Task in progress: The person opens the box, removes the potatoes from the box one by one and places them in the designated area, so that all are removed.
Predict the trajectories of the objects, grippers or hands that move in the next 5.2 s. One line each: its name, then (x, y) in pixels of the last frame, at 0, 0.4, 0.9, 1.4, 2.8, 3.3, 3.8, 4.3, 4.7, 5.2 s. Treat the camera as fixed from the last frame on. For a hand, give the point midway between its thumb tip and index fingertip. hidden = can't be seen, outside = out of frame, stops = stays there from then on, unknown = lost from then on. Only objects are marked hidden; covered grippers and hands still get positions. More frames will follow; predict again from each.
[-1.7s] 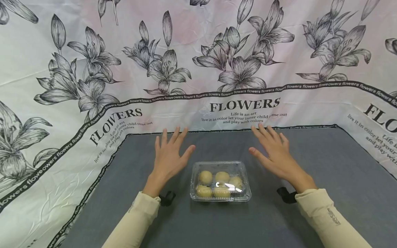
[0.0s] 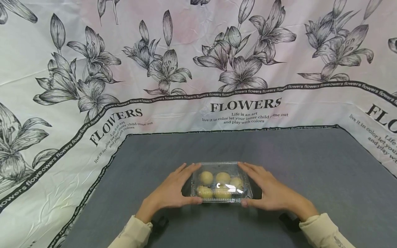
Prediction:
clear plastic clamshell box: (221, 183) (221, 183) (221, 180) (221, 174) (220, 168) stops
small yellow potato: (236, 184) (236, 184) (236, 180) (235, 175) (234, 170) stops
oval yellow potato: (222, 194) (222, 194) (222, 190) (221, 184) (221, 177) stops
right hand: (241, 181) (242, 182) (240, 178) (239, 172) (237, 168) stops

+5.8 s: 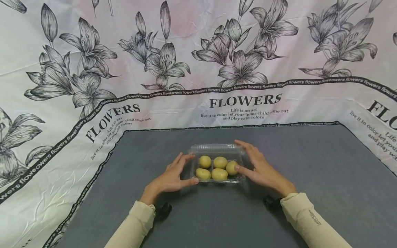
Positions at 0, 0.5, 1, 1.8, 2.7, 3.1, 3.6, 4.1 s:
right hand: (238, 153) (237, 147) (238, 140) (240, 136) (240, 140) (240, 142) (241, 147) (238, 156)

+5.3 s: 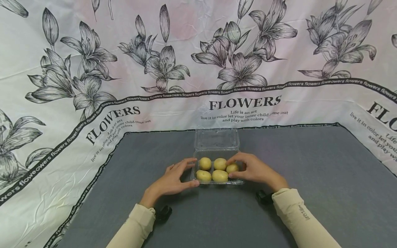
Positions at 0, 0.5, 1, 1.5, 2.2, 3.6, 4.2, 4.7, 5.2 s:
small yellow potato: (232, 169) (232, 170) (232, 169) (232, 169) (234, 167) (246, 156) (255, 158) (255, 162) (258, 163)
right hand: (230, 170) (230, 170) (229, 170) (230, 170) (231, 168) (244, 155) (253, 157) (253, 160) (256, 161)

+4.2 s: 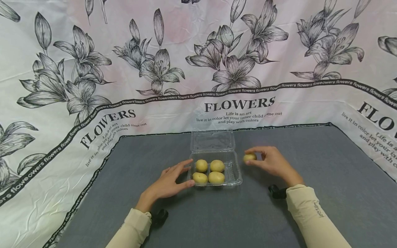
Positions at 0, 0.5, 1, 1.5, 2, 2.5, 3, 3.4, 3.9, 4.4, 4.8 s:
small yellow potato: (250, 159) (251, 162) (253, 163) (256, 166) stops
right hand: (248, 158) (249, 161) (251, 161) (254, 165) (254, 164) (250, 158) (241, 160) (234, 164) (229, 167) (225, 171) (221, 175)

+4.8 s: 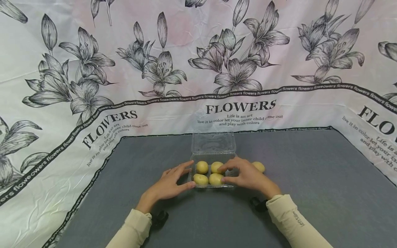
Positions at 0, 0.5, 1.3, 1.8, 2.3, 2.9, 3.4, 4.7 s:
oval yellow potato: (216, 180) (217, 180) (216, 179) (217, 179) (218, 179) (220, 175) (222, 173) (228, 166)
right hand: (222, 176) (221, 177) (217, 177) (218, 176) (219, 177) (221, 173) (223, 171) (229, 164)

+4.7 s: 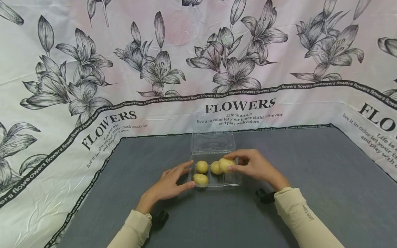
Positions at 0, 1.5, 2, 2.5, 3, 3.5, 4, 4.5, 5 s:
oval yellow potato: (227, 165) (248, 160) (257, 157) (266, 157) (271, 160) (273, 163) stops
right hand: (229, 163) (251, 158) (259, 155) (269, 154) (272, 157) (273, 160) (274, 161) (274, 159) (274, 155)

